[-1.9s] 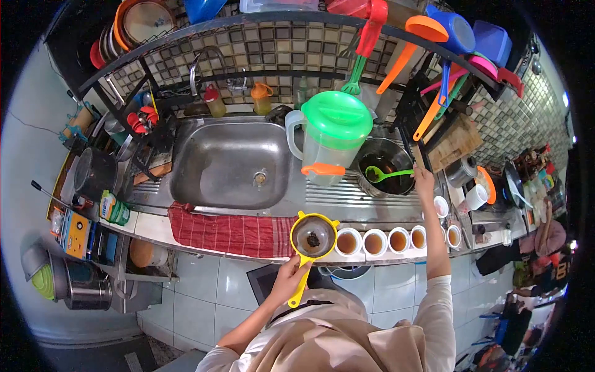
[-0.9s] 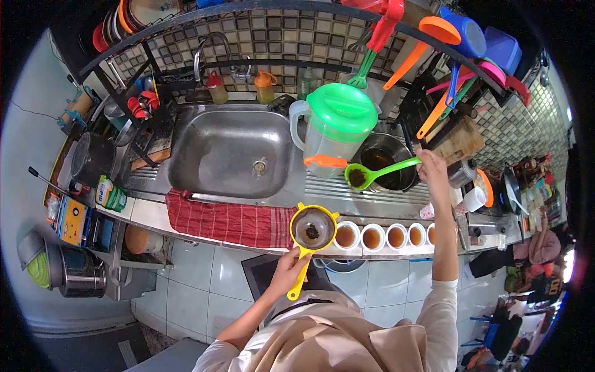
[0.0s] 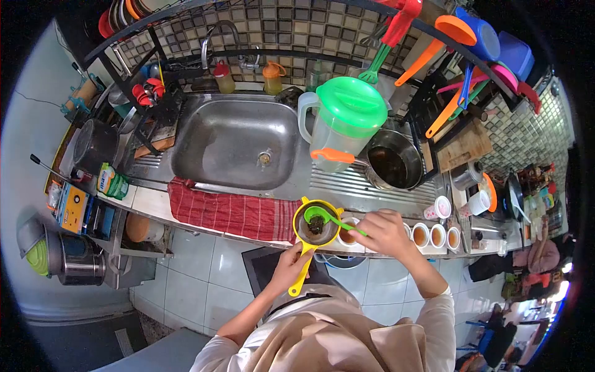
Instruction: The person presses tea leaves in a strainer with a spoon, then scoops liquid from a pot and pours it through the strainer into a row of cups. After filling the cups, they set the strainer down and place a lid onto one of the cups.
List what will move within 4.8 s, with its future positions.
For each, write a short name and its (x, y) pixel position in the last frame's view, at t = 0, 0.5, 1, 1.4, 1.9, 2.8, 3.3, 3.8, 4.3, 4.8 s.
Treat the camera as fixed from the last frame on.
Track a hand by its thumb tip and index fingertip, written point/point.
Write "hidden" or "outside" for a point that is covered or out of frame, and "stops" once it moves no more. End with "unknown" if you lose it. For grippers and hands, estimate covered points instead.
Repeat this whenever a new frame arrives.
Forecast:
green plastic ladle: (333, 220) (330, 228) (329, 227) (329, 236) (329, 237) (332, 232) (328, 233) stops
right hand: (355, 230)/(365, 229) (343, 243)/(345, 233) (338, 258)/(337, 244) (340, 273)/(335, 262) (338, 274)/(331, 266) (351, 250)/(348, 243) (342, 266)/(336, 258) (344, 267)/(338, 260) (344, 265)/(337, 260) (345, 270)/(340, 264)

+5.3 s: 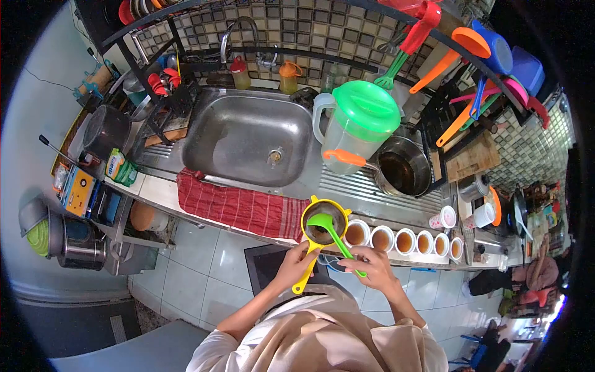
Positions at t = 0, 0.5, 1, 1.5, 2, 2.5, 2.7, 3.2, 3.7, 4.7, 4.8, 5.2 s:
green plastic ladle: (335, 235) (341, 236) (344, 235) (343, 235) (349, 226) (415, 183) (412, 181) (404, 183) (402, 176) (408, 174) (409, 173) (397, 184)
right hand: (347, 270)/(342, 263) (345, 273)/(342, 267) (347, 270)/(343, 268) (348, 272)/(342, 269) (374, 254)/(366, 248) (423, 188)/(422, 186) (414, 187)/(415, 183) (415, 181)/(409, 179) (423, 175)/(416, 173) (432, 173)/(423, 171) (436, 172)/(427, 170) (433, 177)/(422, 179)

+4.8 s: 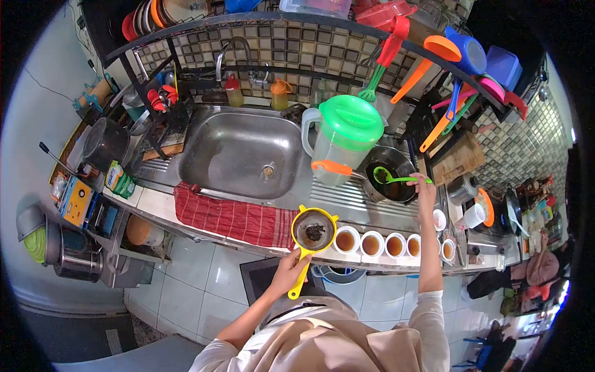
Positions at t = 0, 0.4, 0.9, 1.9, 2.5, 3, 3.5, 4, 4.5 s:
green plastic ladle: (395, 179) (381, 188) (337, 225) (326, 243) (326, 246) (331, 244) (329, 230) (316, 229) (313, 227)
right hand: (421, 176)/(412, 175) (415, 179)/(405, 182) (361, 219)/(354, 222) (338, 278)/(333, 270) (339, 279)/(335, 272) (348, 263)/(344, 257) (350, 219)/(345, 232) (324, 207)/(332, 225) (319, 197)/(323, 218)

